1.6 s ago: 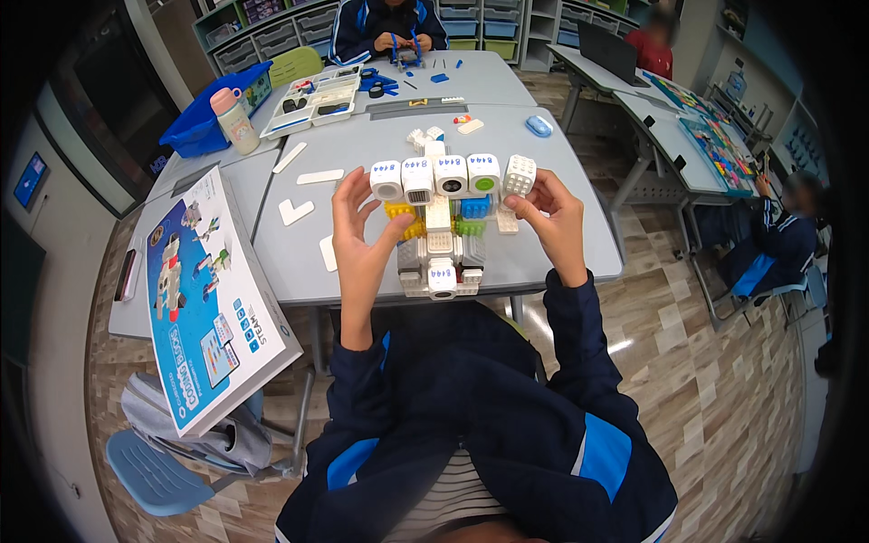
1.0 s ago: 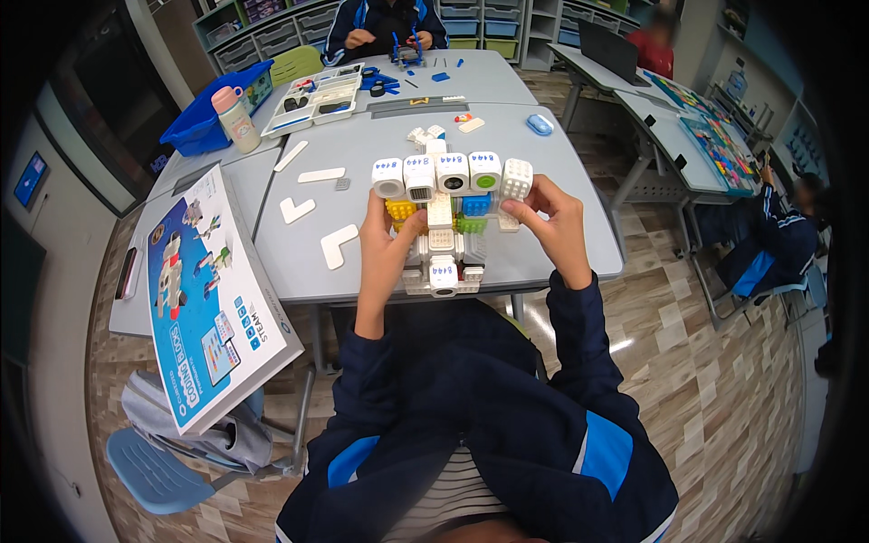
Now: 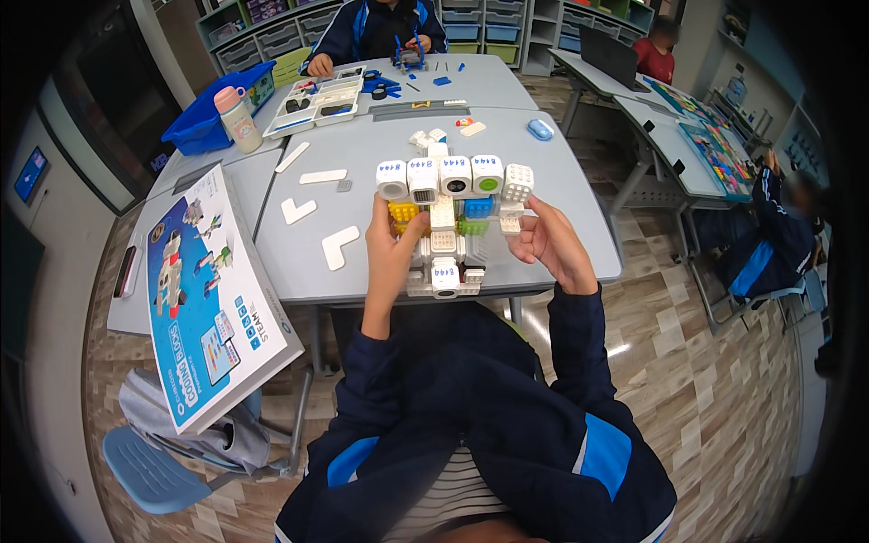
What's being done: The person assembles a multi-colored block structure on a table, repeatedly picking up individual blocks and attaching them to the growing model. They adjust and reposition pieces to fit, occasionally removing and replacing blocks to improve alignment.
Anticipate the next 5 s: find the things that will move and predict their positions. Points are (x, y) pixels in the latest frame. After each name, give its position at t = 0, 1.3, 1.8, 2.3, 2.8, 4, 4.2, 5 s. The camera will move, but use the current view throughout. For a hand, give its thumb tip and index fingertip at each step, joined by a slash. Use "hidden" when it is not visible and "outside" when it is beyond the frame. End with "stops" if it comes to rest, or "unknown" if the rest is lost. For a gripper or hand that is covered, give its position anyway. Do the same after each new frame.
multi-colored block model: (443, 221) (465, 216) (455, 225) (450, 232) (454, 236) (433, 203) (414, 202) (383, 211)
white studded cube with blue face: (517, 182) (536, 178) (531, 188) (529, 201) (536, 203) (499, 168) (475, 175) (440, 168)
white and blue cube with attached white block: (433, 140) (433, 140) (433, 140) (433, 140) (425, 139) (524, 216) stops
small white studded block: hidden hidden hidden hidden hidden hidden (505, 210) (483, 203)
short flat white strip: (472, 129) (472, 129) (472, 129) (472, 129) hidden (527, 193) stops
left hand: (422, 213)/(409, 191) (442, 215)/(415, 183) (415, 244)/(405, 215) (408, 248)/(406, 225) (407, 252)/(405, 228) (390, 209)/(393, 195) (372, 211)/(378, 197) (342, 227)/(347, 212)
right hand: (529, 194)/(505, 211) (536, 191)/(507, 221) (513, 222)/(507, 235) (468, 136)/(470, 125) (419, 150)/(414, 138) (525, 194)/(522, 180) (515, 181)/(509, 172) (484, 215)/(475, 198)

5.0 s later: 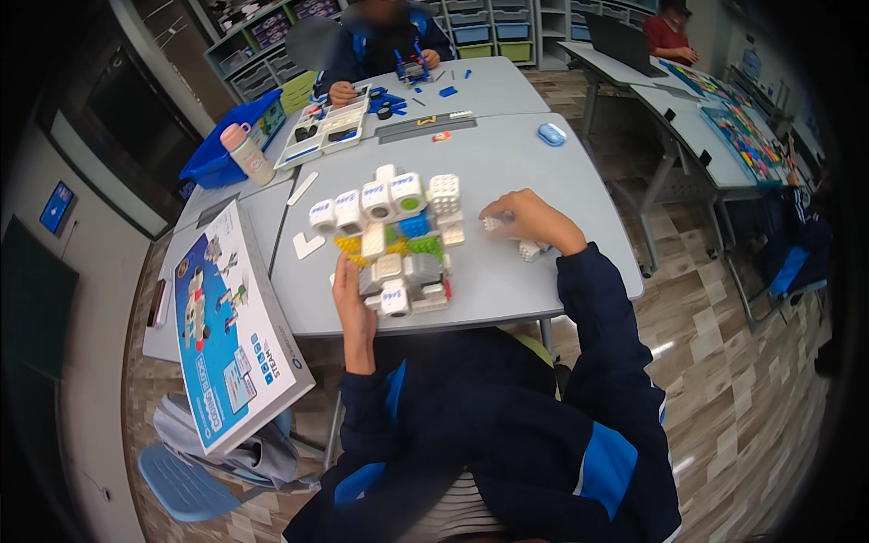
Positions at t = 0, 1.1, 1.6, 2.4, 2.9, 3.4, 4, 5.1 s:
multi-colored block model: (384, 244) (417, 229) stops
white studded cube with blue face: (444, 191) (462, 178) stops
small white studded block: (492, 224) (536, 191) (526, 201) (541, 213) (522, 231) (525, 230) (531, 253) (371, 289)
left hand: (348, 261)/(354, 244) (437, 213)/(428, 171) (463, 193)/(462, 159) (555, 388)/(559, 395) (516, 332)/(532, 338) (520, 331)/(534, 339) (518, 351)/(524, 338) (378, 292)/(356, 270)
right hand: (493, 237)/(485, 218) (542, 193)/(535, 182) (529, 198)/(524, 192) (541, 224)/(543, 196) (530, 237)/(529, 218) (535, 232)/(530, 218) (527, 268)/(537, 236) (575, 259)/(581, 241)

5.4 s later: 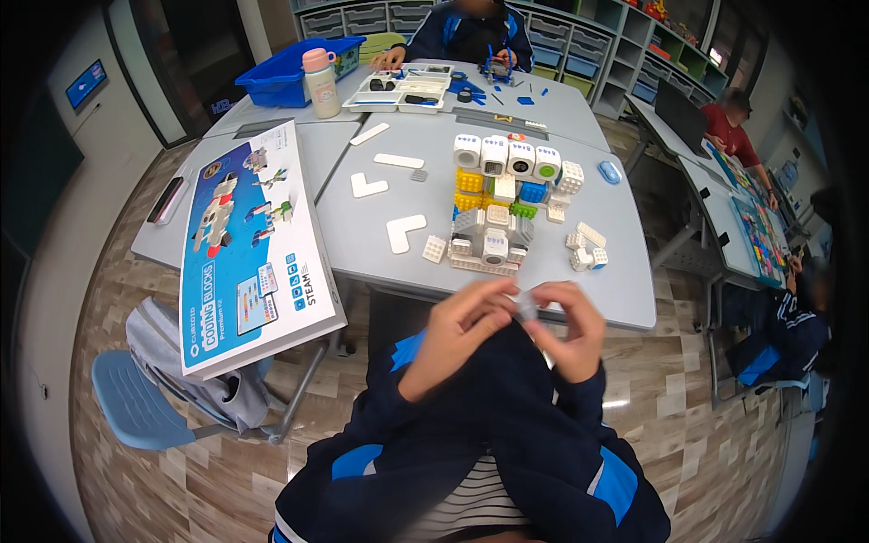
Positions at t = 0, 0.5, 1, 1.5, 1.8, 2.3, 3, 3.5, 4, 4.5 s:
small white studded block: (433, 248) (433, 248) (433, 248) (433, 248) (433, 248) (433, 248) (451, 174) (448, 176) (451, 180) (457, 183)
small gray square plate: (524, 307) (430, 185) (448, 175) (457, 173) (459, 173) (464, 174) hidden hidden hidden hidden
left hand: (499, 313)/(504, 278) (438, 197)/(436, 173) (455, 178)/(455, 161) (461, 182)/(460, 168) (465, 183)/(460, 171) (469, 188)/(461, 172) (456, 189)/(452, 158) (452, 189)/(452, 163) (458, 191)/(456, 167) (470, 192)/(467, 171)
right hand: (533, 318)/(542, 290) (503, 210)/(513, 167) (488, 182)/(495, 142) (490, 183)/(494, 149) stops

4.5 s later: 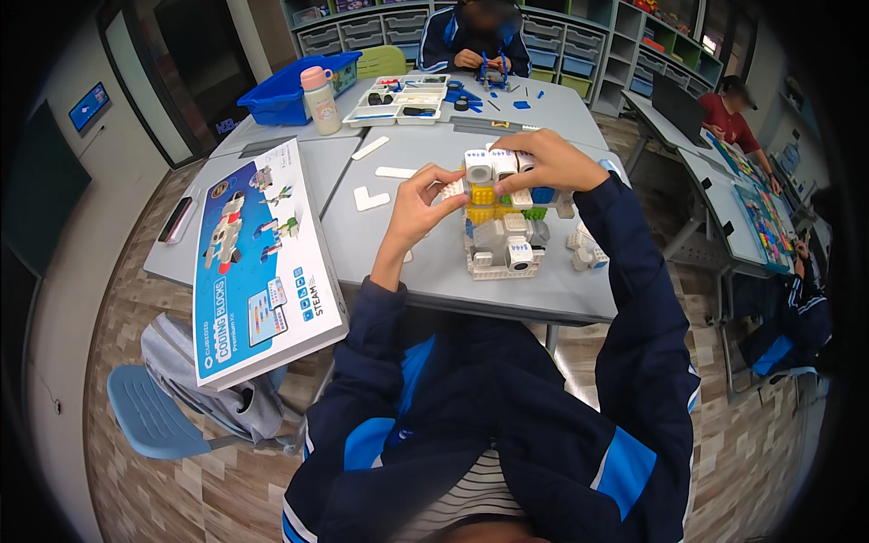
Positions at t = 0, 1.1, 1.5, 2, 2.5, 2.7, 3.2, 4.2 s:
left hand: (468, 199)/(463, 180) (457, 113)/(478, 126) (473, 119)/(498, 150) (473, 123)/(496, 151) (444, 126)/(475, 146) (452, 154)/(475, 162) (463, 168)/(478, 176) (429, 192)/(450, 192)
right hand: (496, 193)/(493, 161) (576, 137)/(543, 145) (547, 142)/(524, 147) (548, 151)/(532, 153) (549, 147)/(529, 149) (550, 148)/(531, 150) (546, 158)/(530, 154) (598, 183)/(577, 185)

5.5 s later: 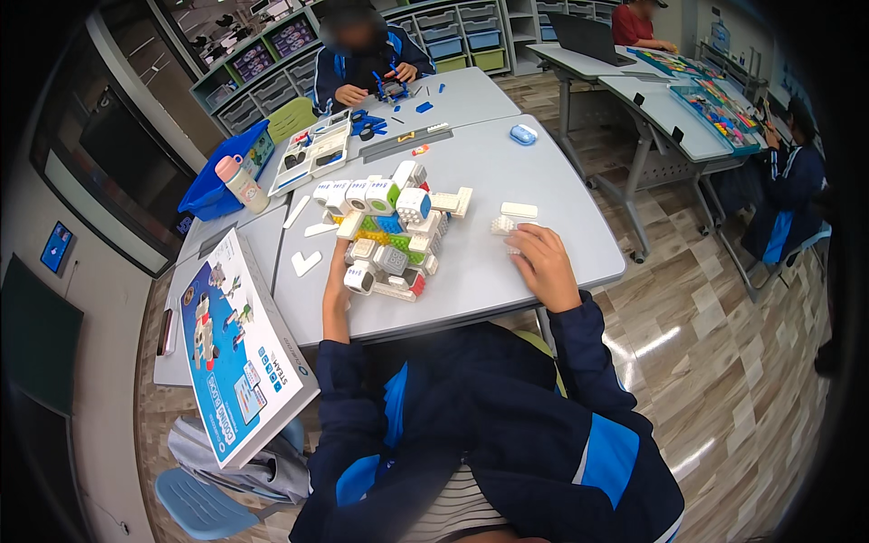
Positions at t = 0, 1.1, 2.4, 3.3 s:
white studded cube with blue face: (414, 205) (449, 181) (448, 184) (450, 188)
left hand: (337, 236)/(359, 231) (368, 267)/(377, 254) (380, 267)/(378, 250) (379, 267)/(379, 250)
right hand: (517, 257)/(512, 241) (524, 252)/(518, 238) (446, 199)/(457, 181) (459, 198)/(453, 180)

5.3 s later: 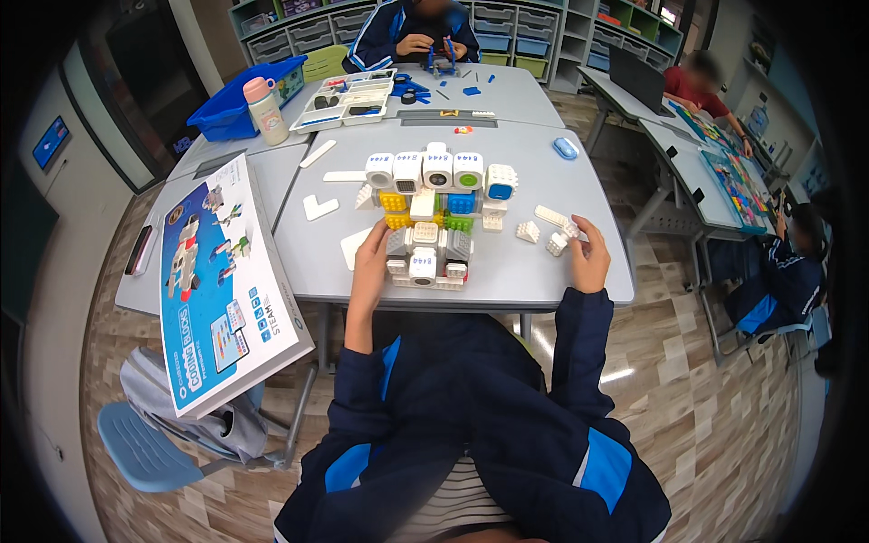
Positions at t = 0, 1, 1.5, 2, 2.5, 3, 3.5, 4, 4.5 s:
multi-colored block model: (425, 217) (444, 220) stops
white and blue cube with attached white block: (563, 239) (562, 255) (455, 313) (418, 304) (417, 304) (392, 247) (378, 250) stops
small white studded block: (364, 195) (375, 216) stops
left hand: (390, 233)/(396, 216) (403, 247)/(398, 227) (454, 333)/(444, 286) (388, 293)/(430, 279) (396, 304)/(406, 272) (389, 251)/(376, 235) (359, 250)/(341, 233) (371, 195)/(377, 179) (374, 215)/(371, 191)
right hand: (574, 240)/(574, 218) (562, 265)/(571, 229) (463, 329)/(464, 274) (472, 321)/(460, 299) (463, 322)/(468, 293) (556, 231)/(564, 212) (565, 232)/(572, 217) stops

